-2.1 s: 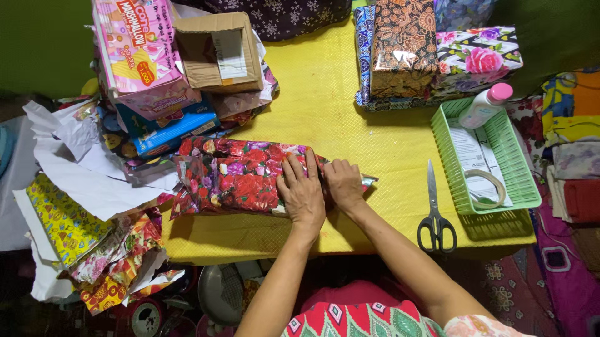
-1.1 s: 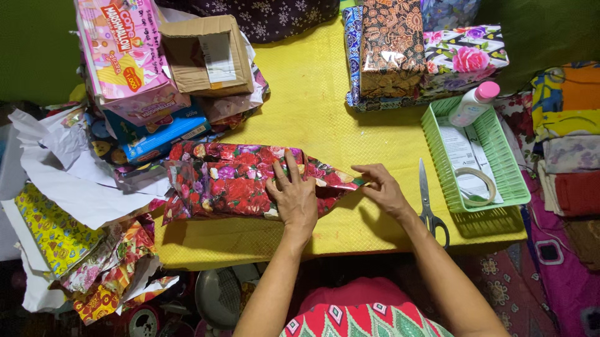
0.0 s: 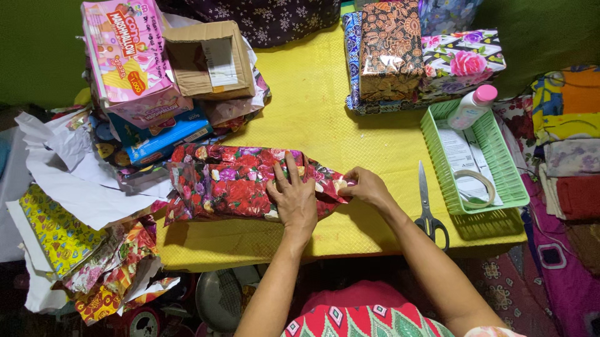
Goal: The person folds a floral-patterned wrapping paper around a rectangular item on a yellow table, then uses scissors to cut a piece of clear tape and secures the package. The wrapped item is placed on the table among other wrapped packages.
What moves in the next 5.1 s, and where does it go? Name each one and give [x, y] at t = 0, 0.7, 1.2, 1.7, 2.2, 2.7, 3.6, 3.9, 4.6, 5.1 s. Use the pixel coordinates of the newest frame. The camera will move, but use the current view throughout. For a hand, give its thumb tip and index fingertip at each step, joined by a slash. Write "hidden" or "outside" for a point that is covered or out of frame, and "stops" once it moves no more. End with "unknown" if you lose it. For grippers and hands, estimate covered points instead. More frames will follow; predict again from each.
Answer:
package in red rose wrapping paper: [251, 183] [248, 183] [292, 183] [315, 169] [302, 167] [301, 144] [296, 138] [303, 136] stops
left hand: [307, 186]/[307, 182] [303, 201]/[299, 166] [339, 241]/[349, 211] [331, 245]/[301, 212] [320, 235]/[287, 214] [322, 208]/[293, 188] [342, 199]/[353, 156] [347, 176]/[358, 152] [344, 178]/[355, 155] [346, 175]/[361, 155]
right hand: [340, 193]/[348, 180] [333, 185]/[338, 171] [357, 227]/[360, 206] [353, 232]/[363, 185] [344, 228]/[352, 185] [354, 201]/[353, 167] [371, 204]/[378, 197] [367, 195]/[370, 206] [361, 180]/[366, 182] [371, 216]/[361, 206]

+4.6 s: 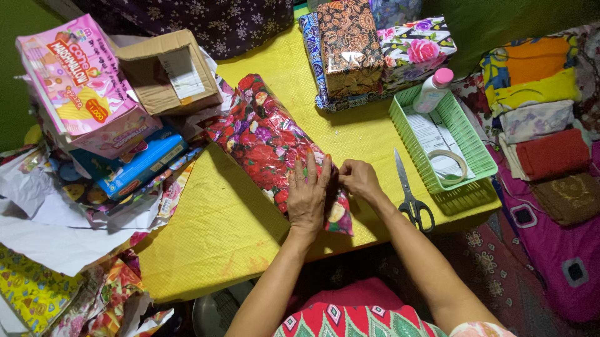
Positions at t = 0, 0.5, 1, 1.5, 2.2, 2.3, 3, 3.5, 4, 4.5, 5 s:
package in red rose wrapping paper: [270, 147] [269, 144] [265, 141] [261, 138] [263, 139] [263, 141] [269, 136] [277, 140] [302, 168] [272, 218] [293, 223]
left hand: [319, 179]/[325, 155] [319, 176]/[331, 155] [280, 200]/[290, 168] [305, 221]/[293, 176] [290, 213]/[281, 185] [291, 208]/[280, 185] [285, 197]/[276, 184] [321, 221]/[321, 202] [308, 179]/[290, 150] [322, 175]/[301, 149] [285, 149]/[281, 152]
right hand: [336, 178]/[341, 179] [350, 212]/[338, 204] [329, 206]/[323, 203] [316, 191]/[315, 189] [310, 189]/[314, 184] [308, 189]/[314, 182] [317, 179]/[315, 155] [345, 166]/[344, 140] [390, 160]/[369, 148] [344, 168]/[330, 169] [342, 160]/[328, 160]

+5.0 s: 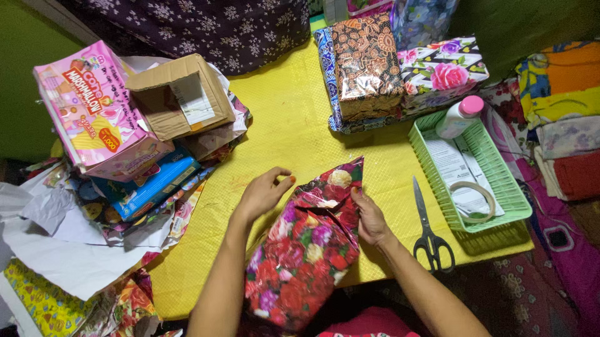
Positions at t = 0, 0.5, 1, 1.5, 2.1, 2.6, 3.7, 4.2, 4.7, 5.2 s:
package in red rose wrapping paper: [302, 253] [294, 240] [291, 243] [288, 251] [287, 250] [288, 246] [284, 248] [284, 251] [278, 257] [274, 263]
left hand: [295, 179]/[291, 179] [306, 185]/[306, 190] [309, 186]/[316, 187] [308, 209]/[319, 199] [309, 202]/[311, 200] [308, 175]/[313, 178] [307, 194]/[317, 168] [308, 201]/[309, 194] [293, 207]/[300, 202] [274, 216]/[286, 213]
right hand: [354, 188]/[339, 187] [340, 185]/[336, 181] [318, 217]/[323, 200] [318, 217]/[317, 204] [323, 191]/[321, 182] [327, 185]/[320, 183] [329, 198]/[326, 174] [323, 201]/[325, 195] [308, 215]/[317, 210] [313, 245]/[302, 230]

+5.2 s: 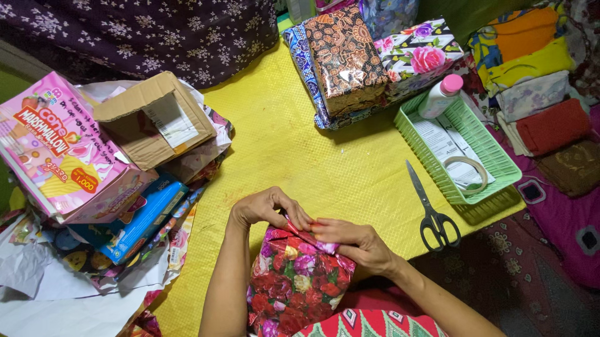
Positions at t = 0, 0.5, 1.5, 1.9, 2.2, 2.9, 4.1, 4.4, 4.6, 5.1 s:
package in red rose wrapping paper: [297, 279] [302, 272] [301, 271] [300, 269] [298, 263] [287, 264] [281, 270] [280, 270] [280, 265] [291, 251]
left hand: [286, 230]/[298, 225] [289, 219]/[292, 229] [295, 212]/[306, 207] [286, 199]/[294, 199] [288, 197]/[296, 194] [312, 220]/[318, 188] [333, 211]/[336, 196] [339, 213]/[327, 215] [342, 211]/[327, 215] [377, 194]/[360, 197]
right hand: [332, 252]/[319, 239] [364, 249]/[341, 247] [371, 255]/[349, 255] [369, 249]/[352, 250] [363, 248]/[355, 244] [360, 240]/[341, 227] [342, 228]/[332, 214] [346, 233]/[332, 221] [351, 254]/[330, 233] [452, 187]/[449, 176]

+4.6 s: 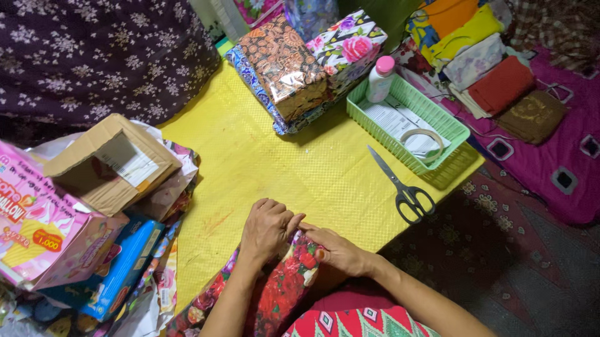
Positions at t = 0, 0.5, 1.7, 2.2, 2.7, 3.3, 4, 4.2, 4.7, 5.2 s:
package in red rose wrapping paper: [267, 286] [274, 268] [283, 239] [279, 241] [268, 263] stops
roll of clear tape: [421, 146] [421, 146] [415, 146] [436, 132] [430, 144] [387, 157] [387, 169] stops
left hand: [302, 216]/[289, 224] [331, 192]/[318, 198] [381, 166]/[399, 140] [377, 164]/[397, 135] [417, 148]/[422, 140] [379, 176]/[387, 173] [370, 175]/[379, 180] [367, 176]/[377, 178] [379, 179]/[388, 177] [383, 177]/[385, 181]
right hand: [318, 255]/[300, 241] [397, 167]/[392, 157] [408, 129]/[399, 128] [439, 115]/[436, 105] [427, 120]/[423, 115] [411, 133]/[387, 127] [408, 156]/[388, 151] [407, 159]/[391, 161] [407, 155]/[395, 152] [402, 159]/[388, 151]

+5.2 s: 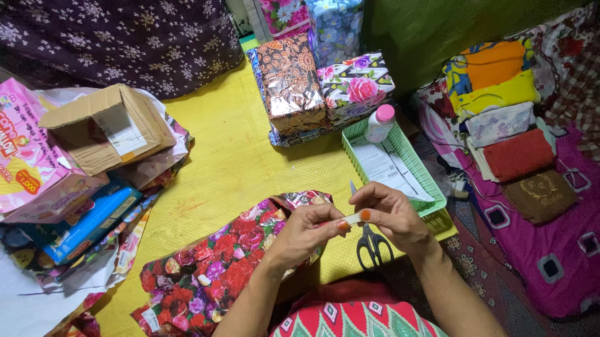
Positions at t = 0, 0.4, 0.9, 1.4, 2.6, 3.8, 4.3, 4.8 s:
roll of clear tape: [352, 220] [350, 218] [349, 218] [346, 219] [351, 219] [348, 225] [344, 228] [345, 231]
left hand: [341, 226]/[344, 229] [331, 222]/[335, 228] [325, 221]/[332, 230] [326, 221]/[332, 228] [328, 221]/[339, 229] [331, 222]/[335, 231] [341, 228]/[343, 237] [338, 232]/[345, 238]
right hand: [366, 214]/[357, 201] [370, 212]/[360, 197] [369, 211]/[359, 198] [367, 212]/[358, 213] [372, 210]/[363, 201] [365, 210]/[356, 222] [350, 223]/[351, 229] [352, 223]/[354, 231]

